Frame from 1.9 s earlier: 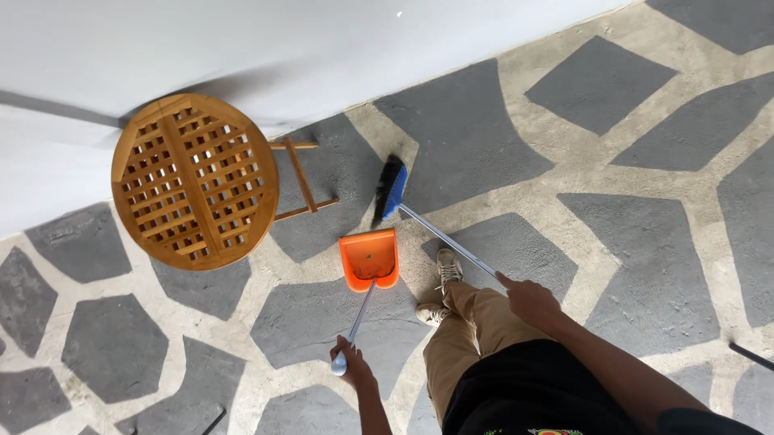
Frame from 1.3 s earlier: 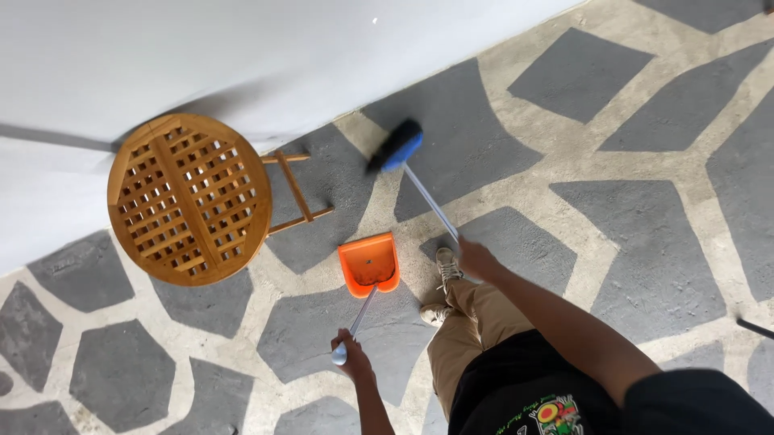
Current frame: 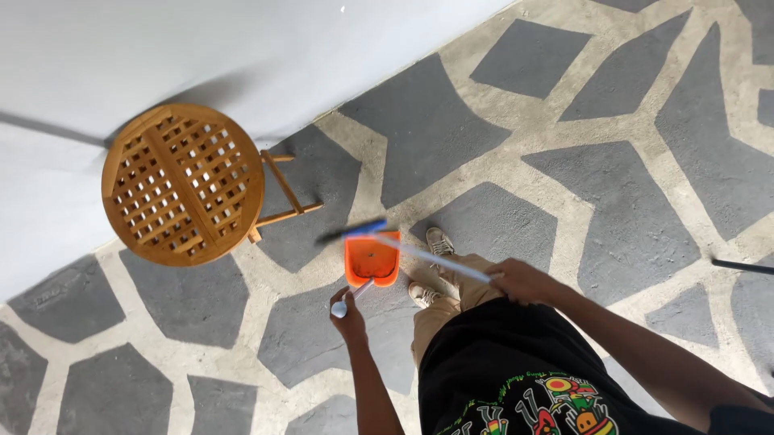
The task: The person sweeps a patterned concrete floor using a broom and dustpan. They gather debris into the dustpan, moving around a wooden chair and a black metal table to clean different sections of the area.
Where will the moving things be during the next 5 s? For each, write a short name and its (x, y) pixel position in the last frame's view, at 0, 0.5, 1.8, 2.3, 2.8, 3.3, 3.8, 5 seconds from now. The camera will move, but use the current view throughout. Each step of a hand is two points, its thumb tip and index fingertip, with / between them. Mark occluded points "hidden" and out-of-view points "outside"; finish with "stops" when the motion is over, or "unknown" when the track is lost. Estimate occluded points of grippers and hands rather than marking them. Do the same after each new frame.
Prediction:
blue broom with black bristles: (365, 230) (433, 167) (307, 374) (246, 287) (246, 273) (238, 233) (254, 248) (255, 336)
orange long-handled dustpan: (371, 260) (362, 292) (319, 354) (295, 340) (275, 297) (257, 281) (257, 312) (248, 407)
left hand: (348, 294)/(347, 291) (332, 354)/(330, 343) (316, 407)/(308, 396) (291, 407)/(284, 397) (272, 374)/(268, 366) (248, 367)/(244, 361) (233, 414)/(229, 404) outside
right hand: (492, 281)/(484, 277) (458, 255)/(461, 247) (392, 361)/(405, 354) (361, 315)/(347, 298) (340, 282)/(331, 279) (333, 275)/(330, 264) (363, 313)/(360, 296) (348, 353)/(353, 343)

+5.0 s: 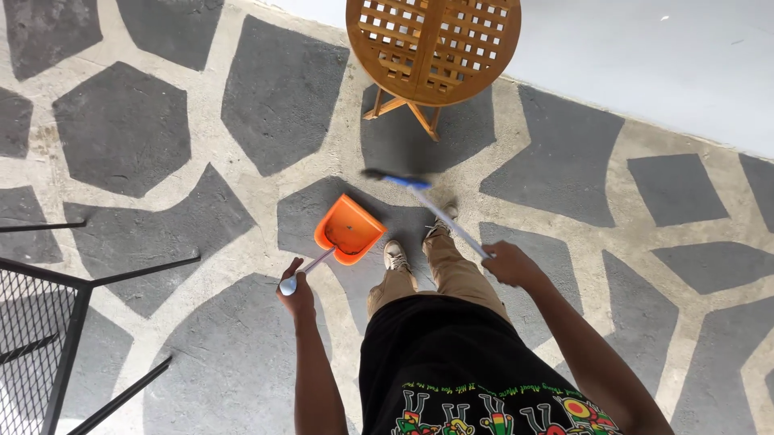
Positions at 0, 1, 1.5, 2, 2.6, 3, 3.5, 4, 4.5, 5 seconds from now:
blue broom with black bristles: (409, 184) (421, 174) (310, 238) (426, 180) (567, 67) (554, 41) (564, 87) (583, 29) (559, 109) (674, 53)
orange long-handled dustpan: (348, 230) (326, 235) (319, 236) (339, 212) (471, 167) (507, 131) (526, 119) (526, 126) (528, 129) (510, 140)
left hand: (302, 276)/(302, 260) (275, 289)/(278, 272) (274, 282)/(274, 262) (316, 241)/(315, 221) (430, 183)/(434, 191) (496, 163)/(496, 171) (515, 154)/(513, 164) (512, 169)/(512, 180) (517, 154)/(515, 163) (442, 175)/(432, 161)
right hand: (482, 263)/(479, 260) (493, 266)/(492, 256) (434, 290)/(430, 289) (528, 271)/(528, 257) (586, 158)/(585, 163) (531, 129)/(534, 125) (637, 151)/(621, 151) (581, 132)/(579, 124) (644, 176)/(629, 176) (687, 157)/(685, 149)

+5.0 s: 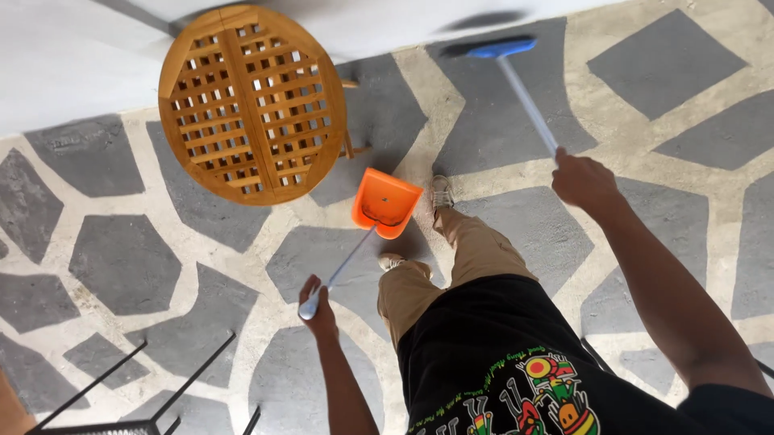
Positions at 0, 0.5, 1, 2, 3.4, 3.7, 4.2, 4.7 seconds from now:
blue broom with black bristles: (499, 50) (466, 167) (284, 295) (211, 256) (102, 165) (150, 171) (170, 162) (125, 192)
orange long-handled dustpan: (385, 203) (333, 242) (306, 277) (136, 275) outside outside (17, 197) (42, 202)
left hand: (325, 285)/(311, 275) (292, 294)/(288, 284) (280, 298)/(278, 289) (99, 366)/(91, 358) outside outside outside outside
right hand: (555, 176)/(560, 154) (468, 253)/(473, 251) (382, 366)/(387, 346) (280, 318)/(297, 308) (145, 295)/(161, 268) (163, 291)/(180, 269) (153, 283)/(173, 263) (106, 301)/(131, 284)

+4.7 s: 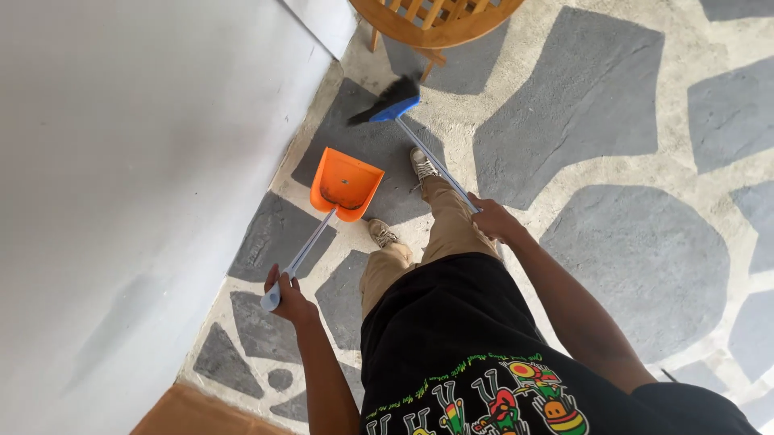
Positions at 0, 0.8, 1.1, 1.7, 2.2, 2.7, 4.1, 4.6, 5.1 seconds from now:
blue broom with black bristles: (394, 109) (353, 146) (357, 152) (390, 142) (420, 120) (364, 197) (459, 136) (457, 115) (412, 107)
orange long-handled dustpan: (345, 184) (299, 224) (299, 220) (324, 198) (335, 203) (334, 215) (366, 154) (366, 162) (370, 165)
left hand: (283, 272)/(273, 268) (278, 269)/(277, 266) (274, 268)/(278, 268) (285, 246)/(291, 249) (298, 246)/(305, 253) (298, 247)/(305, 257) (301, 236)/(311, 238) (304, 239)/(316, 246) (318, 227)/(325, 239)
right hand: (473, 216)/(467, 196) (419, 254)/(420, 230) (434, 270)/(435, 246) (447, 269)/(445, 244) (464, 255)/(464, 244) (402, 290)/(407, 290) (454, 172)/(463, 155) (463, 287)/(472, 268) (439, 313)/(443, 290)

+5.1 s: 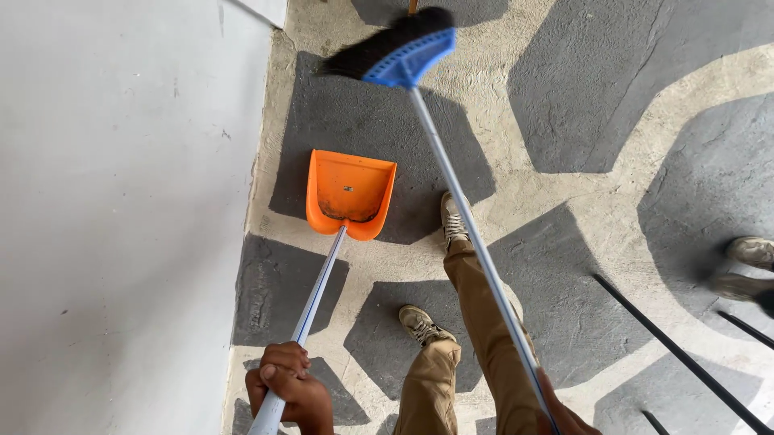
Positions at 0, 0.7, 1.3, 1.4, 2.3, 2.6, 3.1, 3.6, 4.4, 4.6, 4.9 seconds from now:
blue broom with black bristles: (406, 60) (399, 99) (393, 79) (397, 93) (376, 114) (401, 151) (362, 132) (357, 131) (378, 136) (423, 194) (397, 140)
orange long-handled dustpan: (350, 193) (351, 192) (380, 220) (387, 231) (407, 245) (398, 246) (392, 253) (384, 248) (389, 247) (389, 247) (386, 241)
left hand: (268, 363)/(291, 377) (261, 367)/(284, 381) (265, 371)/(280, 372) (266, 361)/(285, 366) (275, 348)/(289, 359) (271, 356)/(287, 370) (267, 352)/(282, 364) (259, 356)/(274, 366) (275, 327)/(285, 340) (273, 323)/(286, 337) (266, 320)/(279, 334)
right hand: (545, 421)/(543, 377) (540, 357)/(536, 322) (527, 358)/(529, 325) (526, 368)/(527, 335) (485, 295)/(483, 271) (515, 389)/(513, 355) (480, 335)/(474, 309) (507, 351)/(505, 329) (515, 387)/(513, 359) (474, 307)/(473, 279) (506, 385)/(503, 353)

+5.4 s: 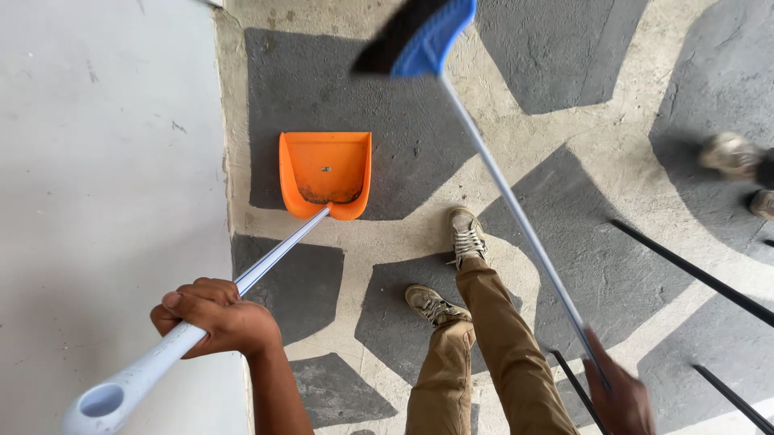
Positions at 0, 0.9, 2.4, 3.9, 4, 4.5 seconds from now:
blue broom with black bristles: (429, 42) (365, 226) outside outside outside (49, 180)
orange long-handled dustpan: (325, 174) (263, 299) (272, 408) outside outside outside
left hand: (166, 297)/(196, 313) (190, 349)/(187, 337) outside outside outside outside
right hand: (585, 363)/(589, 327) outside outside outside outside (235, 318)/(245, 284)

